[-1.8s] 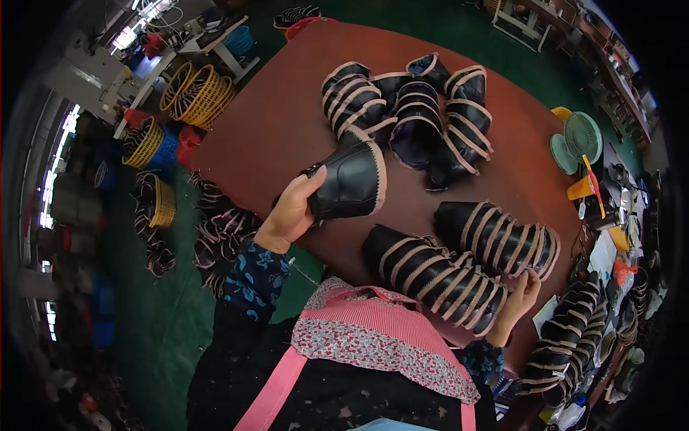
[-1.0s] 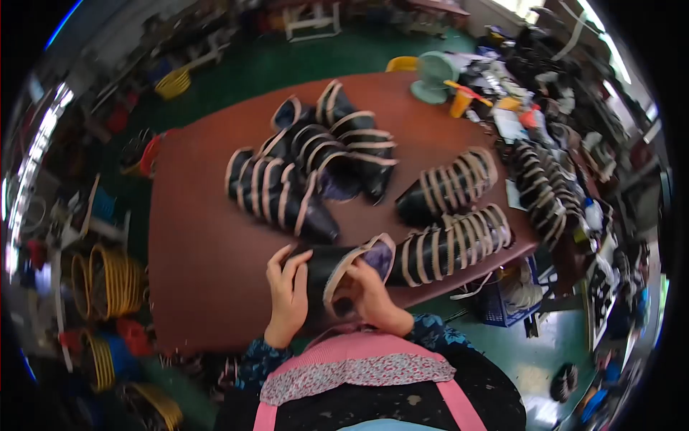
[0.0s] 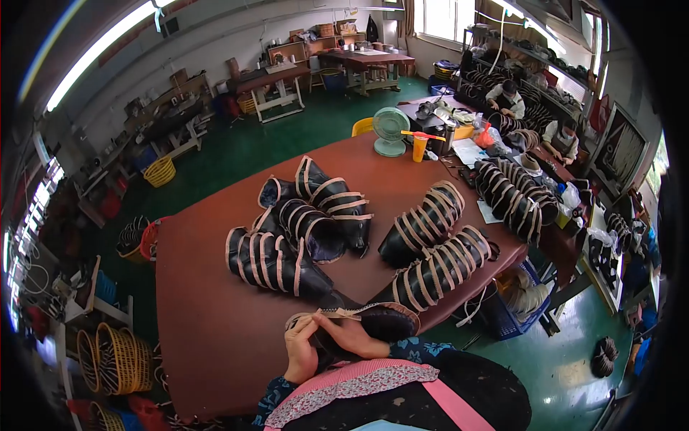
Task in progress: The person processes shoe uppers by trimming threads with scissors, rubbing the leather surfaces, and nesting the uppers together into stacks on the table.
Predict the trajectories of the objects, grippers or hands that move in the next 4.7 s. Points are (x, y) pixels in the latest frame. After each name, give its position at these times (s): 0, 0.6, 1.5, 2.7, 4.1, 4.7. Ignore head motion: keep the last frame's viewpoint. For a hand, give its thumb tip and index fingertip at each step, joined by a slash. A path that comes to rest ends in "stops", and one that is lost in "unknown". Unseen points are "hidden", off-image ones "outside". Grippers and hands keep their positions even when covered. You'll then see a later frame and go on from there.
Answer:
black leather shoe upper with tan edging: (361, 325) (353, 329) (356, 328) (318, 315) (237, 341) (239, 345)
left hand: (314, 321)/(321, 315) (309, 308)/(310, 306) (327, 325)/(323, 318) (307, 336)/(303, 326) (263, 360)/(249, 359) (133, 206)/(112, 193)
right hand: (317, 318)/(314, 317) (330, 316)/(324, 312) (331, 331)/(322, 332) (330, 309)/(319, 312) (362, 341)/(376, 336) (365, 340)/(377, 339)

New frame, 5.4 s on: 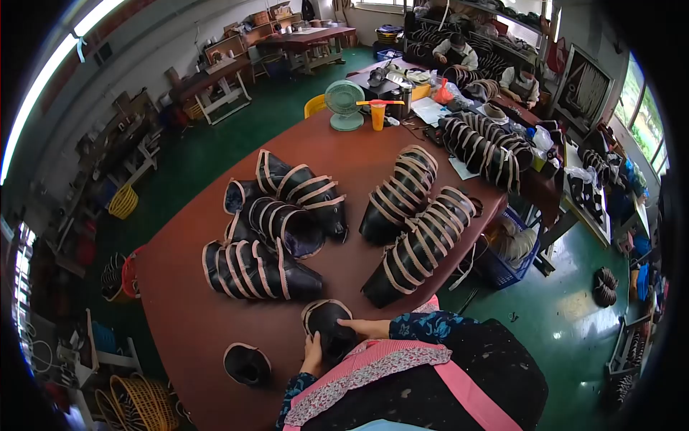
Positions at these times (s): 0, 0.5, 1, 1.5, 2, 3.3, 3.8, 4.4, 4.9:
black leather shoe upper with tan edging: (329, 329) (336, 320) (344, 312) (335, 298) (338, 288) (316, 314) (321, 316) (299, 317) (230, 362)
left hand: (313, 339)/(313, 339) (322, 306)/(327, 308) (316, 289)/(324, 289) (297, 301)/(306, 296) (318, 320)/(319, 320) (290, 325)/(298, 312) (299, 320)/(287, 314) (304, 341)/(292, 344) (249, 370)/(241, 373)
right hand: (337, 321)/(337, 334) (355, 327)/(352, 314) (368, 317)/(370, 314) (378, 296)/(366, 286) (379, 288)/(367, 272) (333, 290)/(315, 297) (340, 291)/(321, 300) (347, 297)/(342, 296) (329, 346)/(326, 320)

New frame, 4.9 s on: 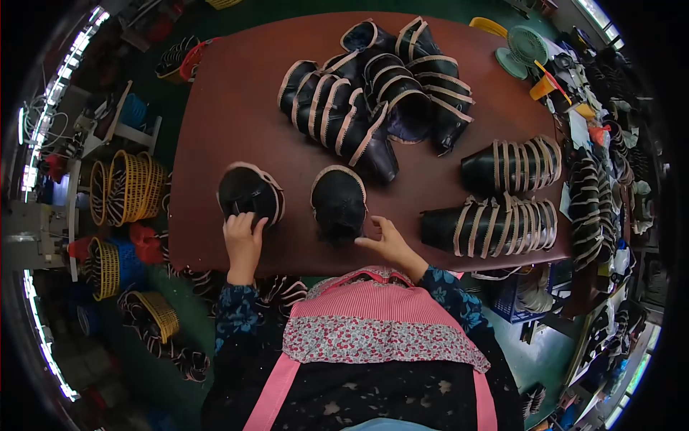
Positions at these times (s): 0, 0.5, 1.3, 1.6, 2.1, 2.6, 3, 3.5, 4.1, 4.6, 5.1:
black leather shoe upper with tan edging: (248, 194) (259, 202) stops
black leather shoe upper with tan edging: (339, 203) (340, 204) (339, 218) (400, 179) (535, 211) (566, 218) (577, 213) (578, 208) (565, 232) (553, 236) (568, 220)
left hand: (264, 217)/(253, 216) (362, 240)/(352, 233) (347, 233)/(342, 234) (412, 211)/(399, 197) (552, 260)/(556, 237) (579, 262)/(580, 243) (584, 261)/(588, 244) (587, 249)/(593, 240) (609, 241)/(610, 237) (601, 216)/(590, 221) (592, 240)/(594, 238)
right hand: (359, 244)/(374, 216) (383, 237)/(380, 240) (361, 283)/(355, 273) (431, 286)/(431, 282) (570, 243)/(559, 230) (595, 231)/(587, 232) (607, 227)/(597, 219) (604, 215)/(599, 204) (574, 226)/(565, 223) (568, 231)/(555, 227) (593, 211)/(580, 205)

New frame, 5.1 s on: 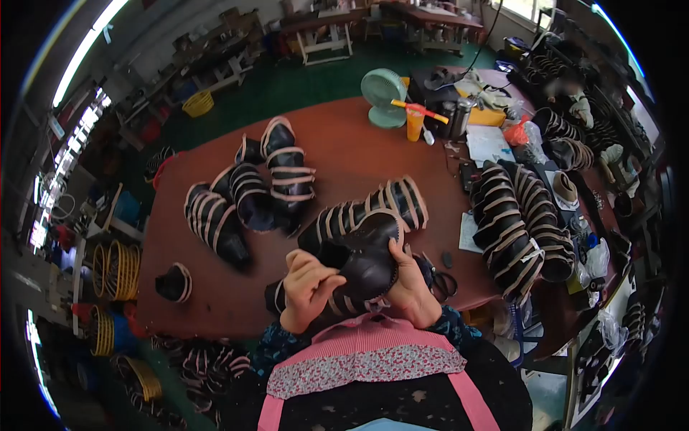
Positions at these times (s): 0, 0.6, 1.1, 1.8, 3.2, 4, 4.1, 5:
black leather shoe upper with tan edging: (361, 262) (388, 244) (359, 252) (290, 240) (285, 273) (254, 269) (234, 271) (140, 267)
small dark rubbing pad: (447, 260) (447, 260) (447, 260) (440, 238) (319, 258) hidden hidden hidden
left hand: (344, 277)/(334, 273) (335, 248)/(362, 244) (344, 264)/(352, 250) (318, 262)/(328, 244) (323, 285)/(321, 267) (244, 285)/(243, 265) (213, 283)/(220, 266) (144, 286)/(138, 287)
right hand: (393, 237)/(367, 238) (423, 225)/(386, 226) (397, 245)/(371, 243) (433, 234)/(434, 240) (313, 261)/(327, 265) (452, 245)/(454, 250) (429, 229)/(429, 229) (180, 284)/(181, 284)

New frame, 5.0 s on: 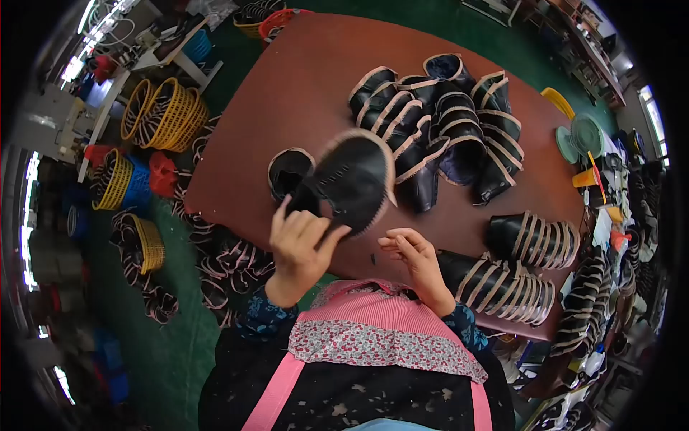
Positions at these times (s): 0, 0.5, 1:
black leather shoe upper with tan edging: (291, 172) (332, 184) (397, 204)
black leather shoe upper with tan edging: (344, 185) (296, 175) (372, 192)
left hand: (342, 228)/(328, 227) (306, 211)/(292, 200) (360, 223)/(362, 203)
right hand: (401, 239)/(392, 233) (417, 247)/(410, 245) (416, 253)/(416, 235)

